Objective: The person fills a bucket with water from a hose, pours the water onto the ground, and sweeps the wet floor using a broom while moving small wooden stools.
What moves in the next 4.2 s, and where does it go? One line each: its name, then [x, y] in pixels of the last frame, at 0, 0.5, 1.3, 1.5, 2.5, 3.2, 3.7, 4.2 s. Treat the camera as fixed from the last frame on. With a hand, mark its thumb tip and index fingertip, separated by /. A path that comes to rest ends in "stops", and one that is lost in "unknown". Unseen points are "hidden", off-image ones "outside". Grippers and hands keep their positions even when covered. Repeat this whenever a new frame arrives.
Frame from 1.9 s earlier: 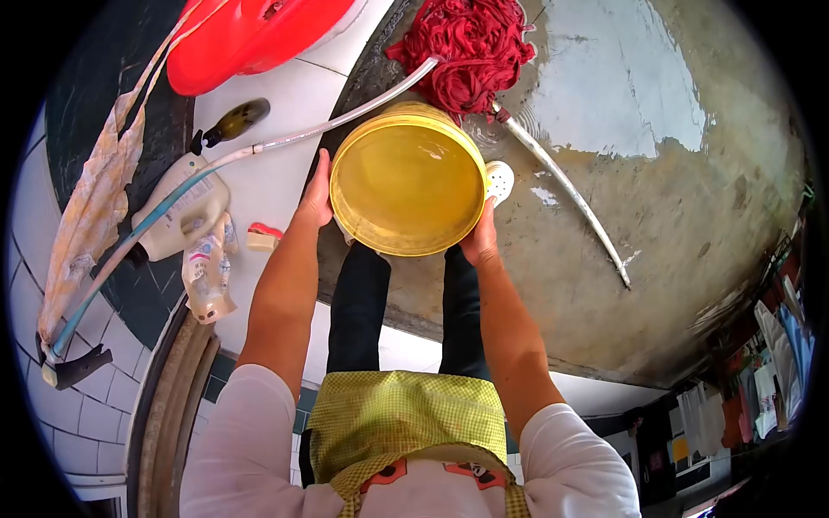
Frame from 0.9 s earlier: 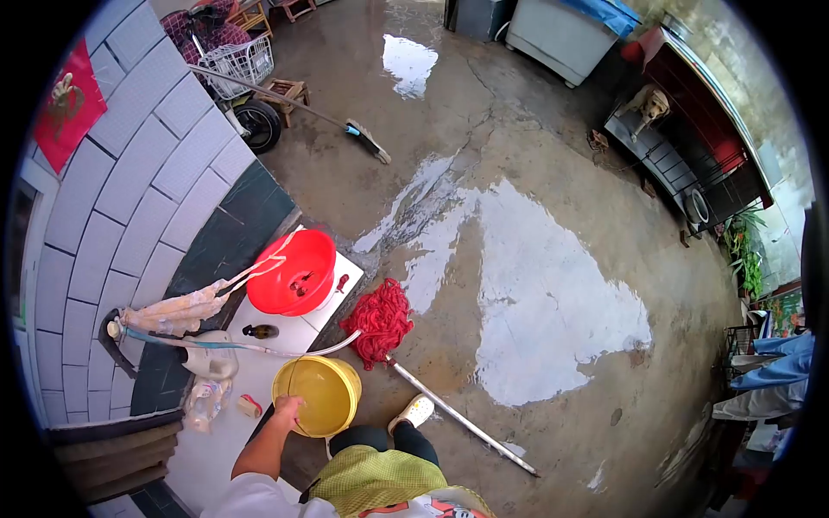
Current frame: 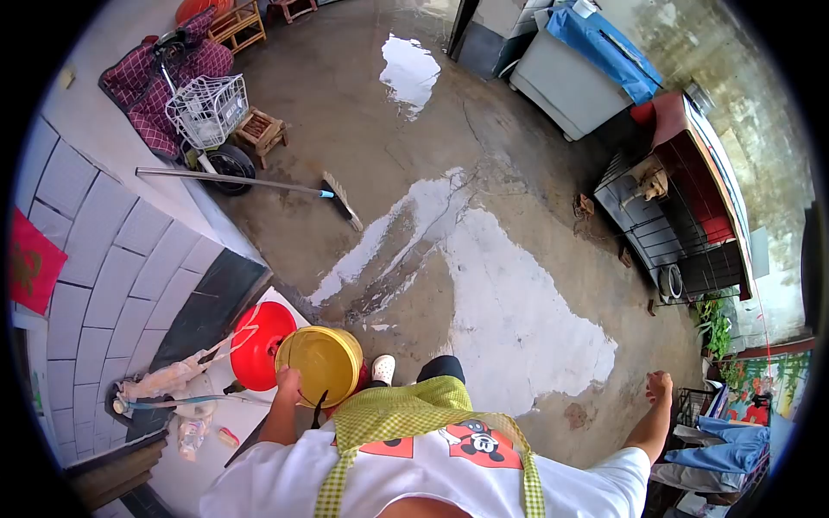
yellow plastic bucket: [320, 365] [329, 227] [337, 67] [334, 52] outside outside [284, 4] [281, 9]
left hand: [298, 372]/[291, 368] [316, 234]/[312, 229] [324, 71]/[323, 70] [323, 55]/[321, 54] outside outside outside outside
right hand: [649, 376]/[649, 379] [638, 217]/[639, 225] [539, 44]/[542, 46] [508, 21]/[511, 23] outside [366, 1]/[359, 6] [309, 12]/[307, 19] [301, 20]/[300, 28]

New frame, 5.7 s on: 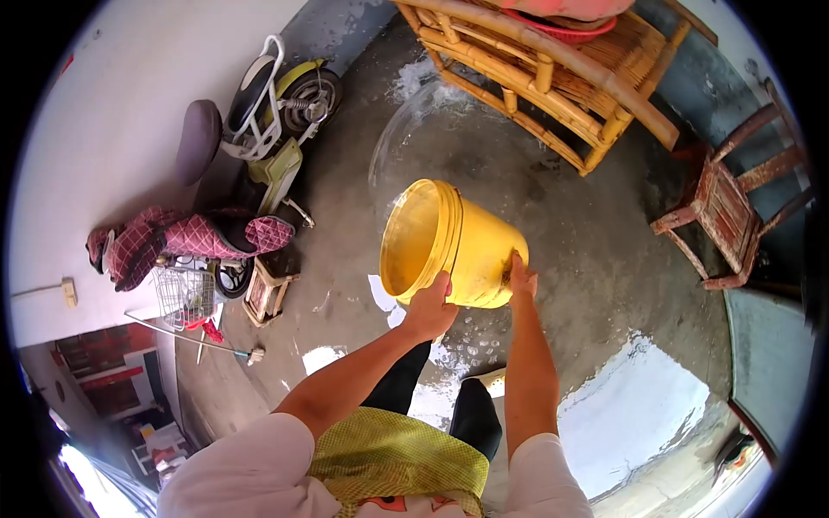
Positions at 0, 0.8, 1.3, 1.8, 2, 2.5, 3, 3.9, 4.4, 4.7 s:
yellow plastic bucket: [451, 245] [531, 350] [467, 308] [458, 286] [516, 306] [570, 506] [574, 488] [558, 517] [388, 498] [319, 393]
left hand: [448, 305]/[446, 292] [514, 410]/[520, 398] [464, 392]/[467, 383] [462, 292]/[463, 289] [505, 344]/[512, 337] outside outside outside [343, 504]/[353, 501] [273, 394]/[281, 388]
right hand: [516, 254]/[524, 271] [594, 386]/[580, 380] [535, 357]/[517, 353] [470, 325]/[454, 337] [508, 352]/[486, 352] [513, 490]/[517, 469] [495, 486]/[506, 466] [499, 490]/[514, 477] [355, 436]/[380, 427] [272, 332]/[297, 318]

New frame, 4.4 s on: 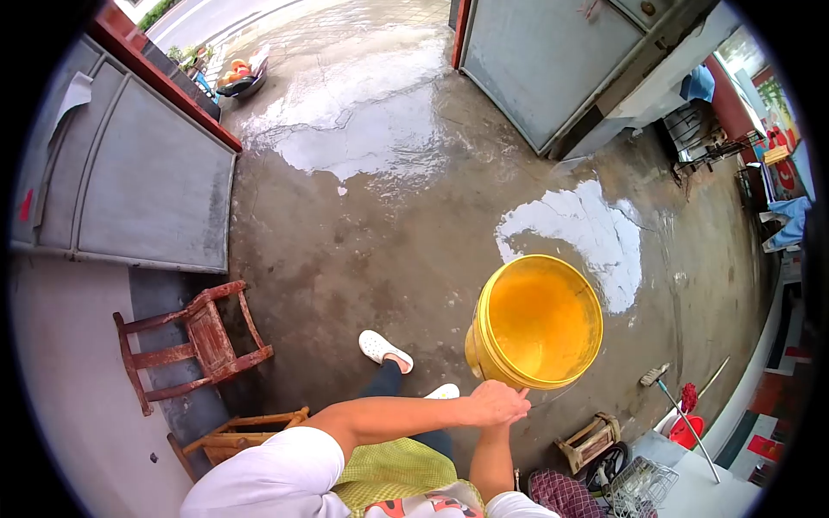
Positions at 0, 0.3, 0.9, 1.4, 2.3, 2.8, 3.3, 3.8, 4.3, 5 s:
yellow plastic bucket: [534, 324] [521, 427] [531, 382] [519, 421] [659, 346] [673, 261] [680, 295] [709, 308] [711, 340] [704, 367]
metal-handled broom: [683, 417] [683, 417] [683, 417] [683, 417] [683, 417] [683, 417] [683, 417] [704, 437] [688, 443] [643, 413]
left hand: [521, 415]/[513, 410] [527, 480]/[522, 477] [567, 405]/[558, 402] [568, 438]/[557, 436] [707, 360]/[700, 359] [715, 288]/[714, 287] [722, 285]/[722, 288] [737, 318]/[737, 319] [738, 350]/[738, 347] [725, 372]/[724, 366]
right hand: [527, 390]/[509, 377] [528, 483]/[510, 475] [544, 419]/[538, 416] [546, 459]/[541, 458] [639, 433]/[635, 433] [606, 454]/[602, 451] [716, 455]/[716, 458] [717, 468]/[719, 466] [714, 478]/[714, 480] [715, 434]/[712, 440]

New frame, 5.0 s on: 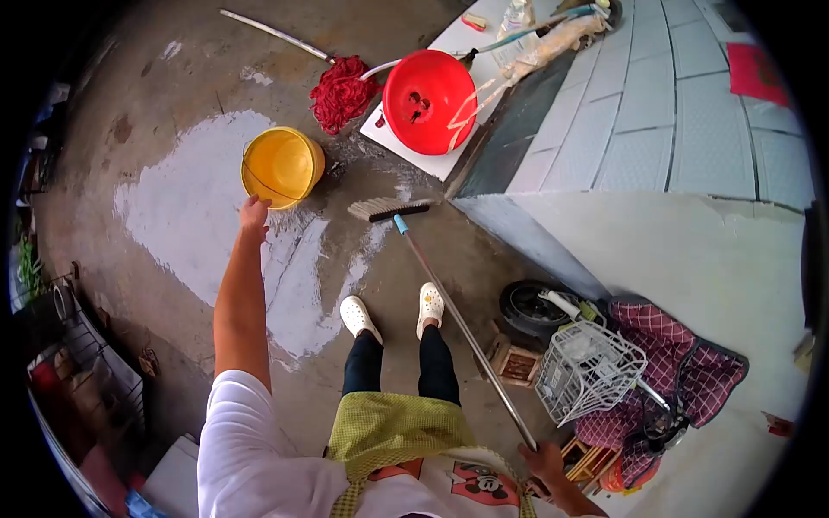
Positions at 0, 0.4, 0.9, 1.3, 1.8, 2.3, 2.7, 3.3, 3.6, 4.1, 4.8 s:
metal-handled broom: [451, 306] [430, 390] [446, 360] [416, 477] [490, 466] [506, 456] [566, 431] [610, 397] [556, 435] [543, 456] [481, 503]
left hand: [268, 200]/[257, 195] [318, 339]/[317, 334] [398, 370]/[395, 365] [353, 402]/[350, 403] [520, 457]/[516, 455] [567, 482]/[565, 479] [584, 482]/[577, 479] [628, 425]/[626, 423] [590, 467]/[591, 461] [579, 498]/[576, 493] outside
right hand: [521, 447]/[532, 453] [472, 514]/outside [468, 496]/[464, 498] outside outside outside [571, 507]/[564, 509] [632, 450]/[631, 451] [601, 492]/[599, 488] [592, 516]/[589, 511] outside

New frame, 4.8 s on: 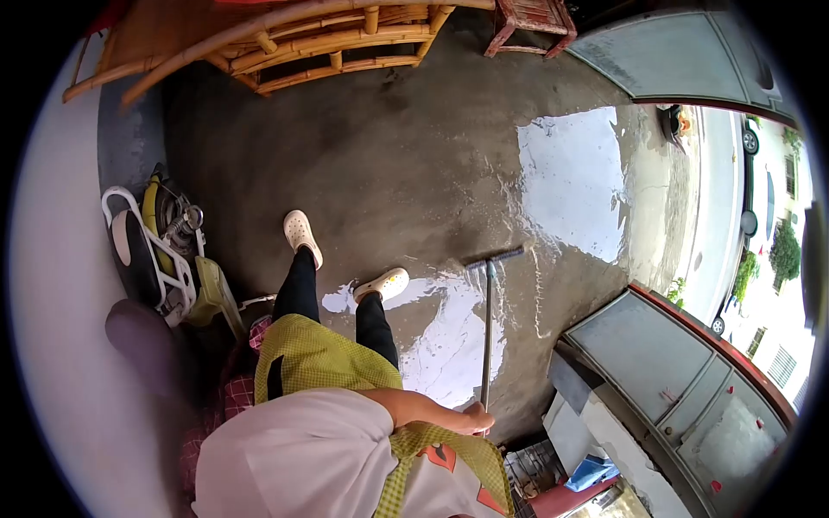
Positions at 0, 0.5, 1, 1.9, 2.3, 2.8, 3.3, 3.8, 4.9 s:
metal-handled broom: [488, 339] [394, 209] [435, 262] [256, 206] [121, 110] [104, 173] [156, 165] [280, 336] [366, 352]
left hand: [490, 415]/[485, 420] [418, 241]/[407, 239] [464, 355]/[453, 346] [325, 250]/[327, 253] [152, 93]/[153, 91] [142, 111]/[143, 126] [171, 86]/[172, 91] [279, 274]/[277, 273] [361, 311]/[361, 310]
right hand: [455, 484]/[449, 474] [432, 357]/[425, 349] [451, 442]/[443, 437] [380, 359]/[389, 339] [91, 141]/[89, 135] unknown

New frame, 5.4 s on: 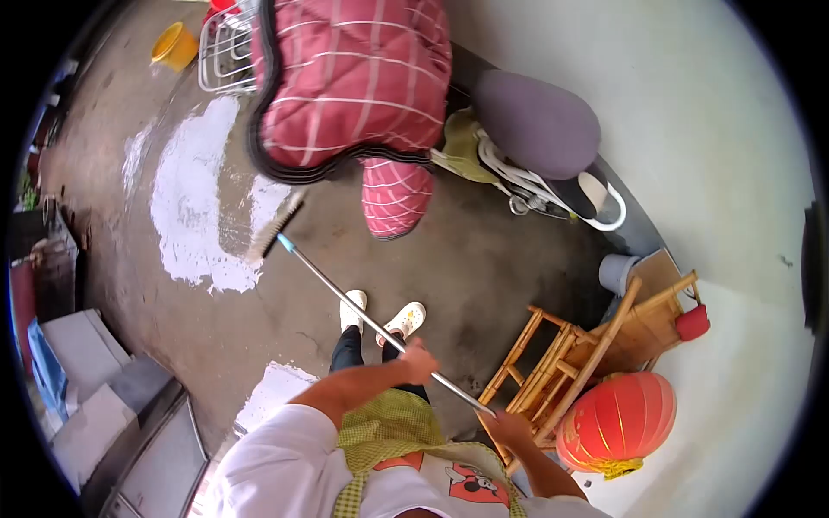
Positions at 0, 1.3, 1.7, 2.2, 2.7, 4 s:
metal-handled broom: [356, 308] [420, 300] [408, 322] [416, 259] [290, 156] [397, 224]
small wooden stool: hidden [327, 164] [301, 195] [255, 262] [203, 353] [180, 299]
left hand: [418, 374]/[417, 370] [316, 160]/[317, 160] [310, 158]/[312, 161] [249, 288]/[235, 289] [216, 376]/[212, 379] [195, 337]/[191, 340]
right hand: [481, 417]/[492, 423] [437, 441]/[443, 448] [439, 469]/[443, 472] [502, 378]/[509, 387] [386, 229]/[403, 241] [448, 341]/[462, 361]

